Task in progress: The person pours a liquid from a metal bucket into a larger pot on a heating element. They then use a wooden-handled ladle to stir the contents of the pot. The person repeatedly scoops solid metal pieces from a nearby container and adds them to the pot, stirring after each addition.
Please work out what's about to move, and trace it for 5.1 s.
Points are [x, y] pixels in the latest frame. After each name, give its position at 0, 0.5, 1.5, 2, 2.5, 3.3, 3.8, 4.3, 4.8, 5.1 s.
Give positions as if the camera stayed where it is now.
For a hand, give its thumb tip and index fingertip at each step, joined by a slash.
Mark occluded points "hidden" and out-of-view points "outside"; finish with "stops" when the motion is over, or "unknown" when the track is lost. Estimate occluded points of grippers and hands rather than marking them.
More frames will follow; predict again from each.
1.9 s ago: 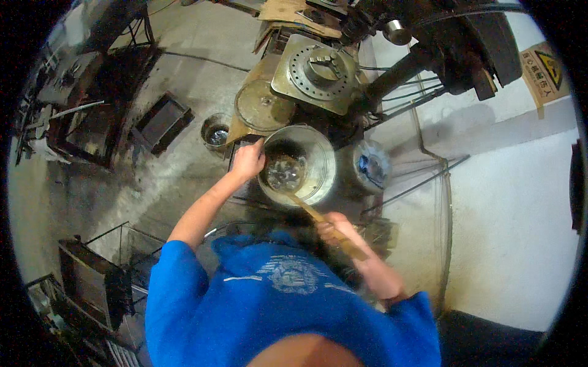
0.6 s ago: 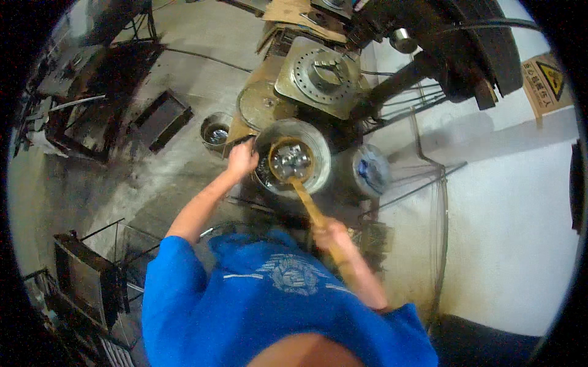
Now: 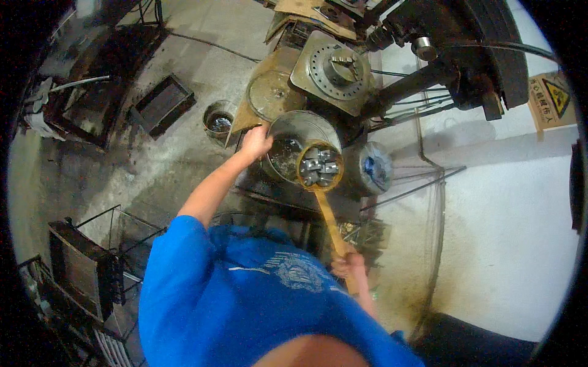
long-handled strainer ladle: [322, 197] [323, 198] [322, 197] [323, 197] [338, 188] [369, 182] [350, 189] [369, 186] [366, 189] [374, 185]
batch of small metal blocks: [320, 167] [325, 166] [324, 166] [322, 165] [324, 152] [349, 133] [326, 152] [343, 140] [341, 147] [352, 143]
left hand: [271, 136]/[268, 130] [276, 134]/[273, 127] [275, 131]/[272, 126] [270, 131]/[265, 130] [208, 196]/[208, 191] [193, 207]/[194, 199] [187, 219]/[187, 212] stops
right hand: [349, 254]/[335, 246] [343, 251]/[330, 244] [345, 256]/[332, 245] [353, 251]/[337, 245] [382, 236]/[362, 230] [418, 256]/[395, 241] [396, 236]/[378, 231] [407, 250]/[391, 238] [407, 251]/[393, 240] [415, 255]/[400, 241]

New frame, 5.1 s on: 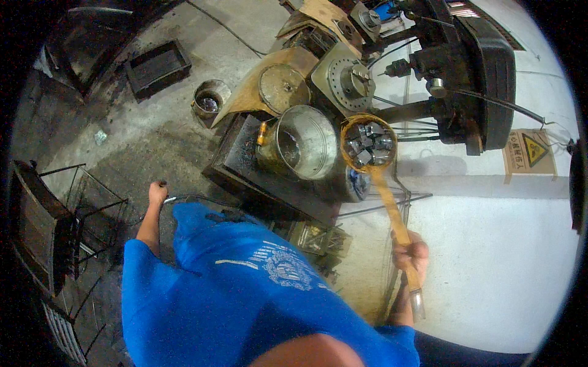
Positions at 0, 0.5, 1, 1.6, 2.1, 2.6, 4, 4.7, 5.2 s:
long-handled strainer ladle: [381, 183] [372, 189] [388, 183] [383, 188] [388, 187] [387, 187] [361, 154] [134, 152] [29, 216]
batch of small metal blocks: [369, 144] [356, 149] [374, 142] [369, 146] [374, 146] [373, 145] [342, 130] [92, 133] [40, 219]
left hand: [163, 189]/[164, 183] [164, 190]/[164, 184] [164, 191]/[165, 183] [162, 191]/[164, 184] [164, 190]/[165, 183] [162, 190]/[164, 183] [164, 262]/[161, 256] [161, 271]/[155, 262] [197, 318]/[190, 318]
right hand: [411, 245]/[397, 235] [407, 243]/[390, 235] [422, 246]/[403, 234] [421, 246]/[399, 237] [426, 247]/[402, 238] [424, 247]/[402, 236] [398, 171]/[383, 174] [213, 130]/[197, 151] [51, 195]/[51, 183]

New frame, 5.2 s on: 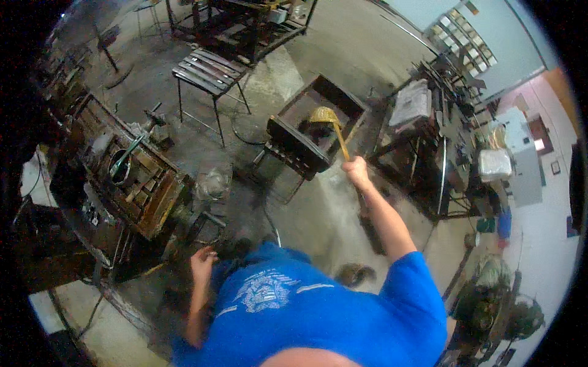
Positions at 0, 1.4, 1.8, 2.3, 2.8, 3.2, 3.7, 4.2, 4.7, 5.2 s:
long-handled strainer ladle: [337, 131] [231, 135] [243, 145] [283, 171] [241, 192] [188, 231] [176, 237] [178, 237] [171, 240] [172, 242]
batch of small metal blocks: [318, 130] [343, 129] stops
handful of metal blocks: hidden [79, 211] [79, 211] [87, 204] [92, 199] [91, 190] [116, 220] [144, 202] stops
left hand: [212, 256]/[211, 247] [100, 240]/[97, 231] [91, 220]/[90, 212] [99, 201]/[98, 196] [104, 200]/[103, 199] [98, 194]/[94, 190] [135, 223]/[134, 209] [101, 209]/[100, 206] [110, 211]/[110, 206] [107, 206]/[108, 198]
right hand: [346, 164]/[352, 164] [252, 184]/[262, 179] [253, 204]/[259, 199] [284, 240]/[285, 239] [244, 284]/[245, 274] [204, 294]/[208, 283] [221, 290]/[207, 287] [215, 291]/[204, 290] [201, 299]/[186, 293] [196, 300]/[183, 291]

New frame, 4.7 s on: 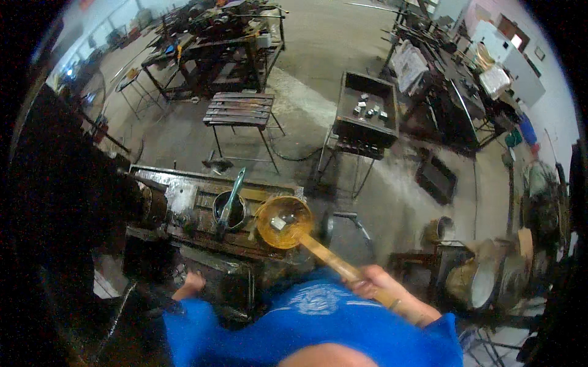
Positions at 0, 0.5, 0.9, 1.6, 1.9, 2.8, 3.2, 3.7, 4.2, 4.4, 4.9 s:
handful of metal blocks: [182, 273] hidden hidden [268, 233] [273, 221] hidden hidden hidden hidden hidden hidden
handful of metal blocks: hidden hidden hidden hidden hidden [181, 270] [182, 269] [178, 271] [177, 273] [175, 273] [169, 270]
left hand: [204, 273]/[201, 269] [201, 269]/[199, 262] [195, 267]/[192, 258] [275, 235]/[258, 220] [182, 262]/[172, 258] [185, 270]/[176, 270] [185, 269]/[178, 270] [185, 270]/[175, 270] [181, 270]/[175, 271] [181, 271]/[173, 272] [173, 270]/[166, 266]
right hand: [362, 274]/[344, 281] [357, 280]/[340, 282] [364, 276]/[344, 278] [372, 248]/[353, 256] [372, 244]/[351, 257] [371, 250]/[351, 265] [369, 250]/[353, 267] [370, 250]/[354, 266] stops

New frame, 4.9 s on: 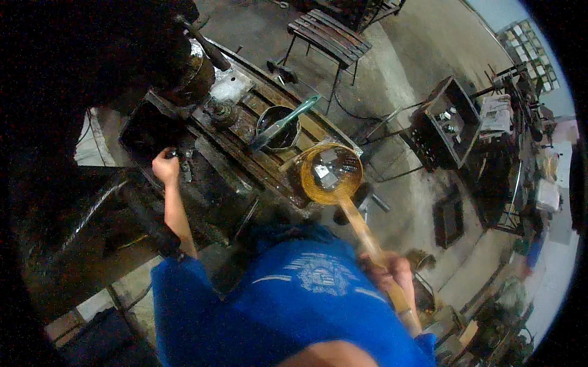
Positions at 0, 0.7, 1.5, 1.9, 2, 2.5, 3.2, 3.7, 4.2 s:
handful of metal blocks: [171, 155] [304, 172] hidden hidden hidden hidden hidden hidden hidden
handful of metal blocks: hidden hidden hidden [186, 161] [187, 160] [185, 158] [340, 175] [328, 169] hidden
left hand: [175, 158]/[169, 150] [290, 176]/[293, 167] [219, 207]/[223, 199] [188, 167]/[187, 164] [187, 164]/[185, 161] [185, 163]/[181, 159] [331, 188]/[338, 175] [333, 202]/[339, 188] [222, 188]/[220, 185]
right hand: [393, 259]/[366, 256] [401, 255]/[369, 250] [402, 258]/[370, 255] [405, 252]/[370, 256] [406, 254]/[369, 258] [397, 256]/[370, 256] [395, 255]/[370, 250] [407, 251]/[380, 248] [404, 253]/[377, 250]

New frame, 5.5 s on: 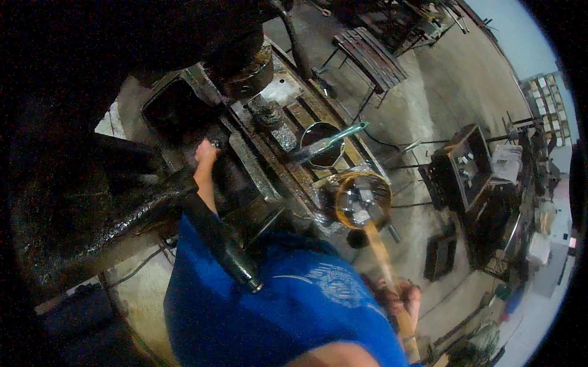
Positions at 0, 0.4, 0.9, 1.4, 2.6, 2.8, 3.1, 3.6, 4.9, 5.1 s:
long-handled strainer ladle: [374, 236] [373, 236] [374, 240] [374, 238] [373, 239] [373, 238] [374, 242] [382, 249] [436, 310] [427, 325]
handful of metal blocks: [214, 144] [216, 144] [210, 150] [357, 193] hidden hidden hidden hidden hidden hidden
handful of metal blocks: hidden hidden hidden hidden [193, 134] [195, 126] [190, 149] [366, 201] hidden hidden
left hand: [219, 149]/[209, 144] [220, 150]/[213, 143] [214, 152]/[206, 142] [351, 198]/[350, 176] [201, 135]/[194, 133] [204, 129]/[194, 128] [208, 143]/[201, 144] [371, 219]/[367, 203] [412, 292]/[407, 289] [404, 307]/[401, 303]
right hand: [411, 287]/[385, 283] [399, 293]/[379, 283] [396, 293]/[375, 278] [403, 285]/[379, 276] [407, 288]/[379, 283] [405, 288]/[381, 279] [405, 286]/[379, 275] [400, 290]/[384, 278] [413, 338]/[412, 332] [403, 345]/[403, 339]

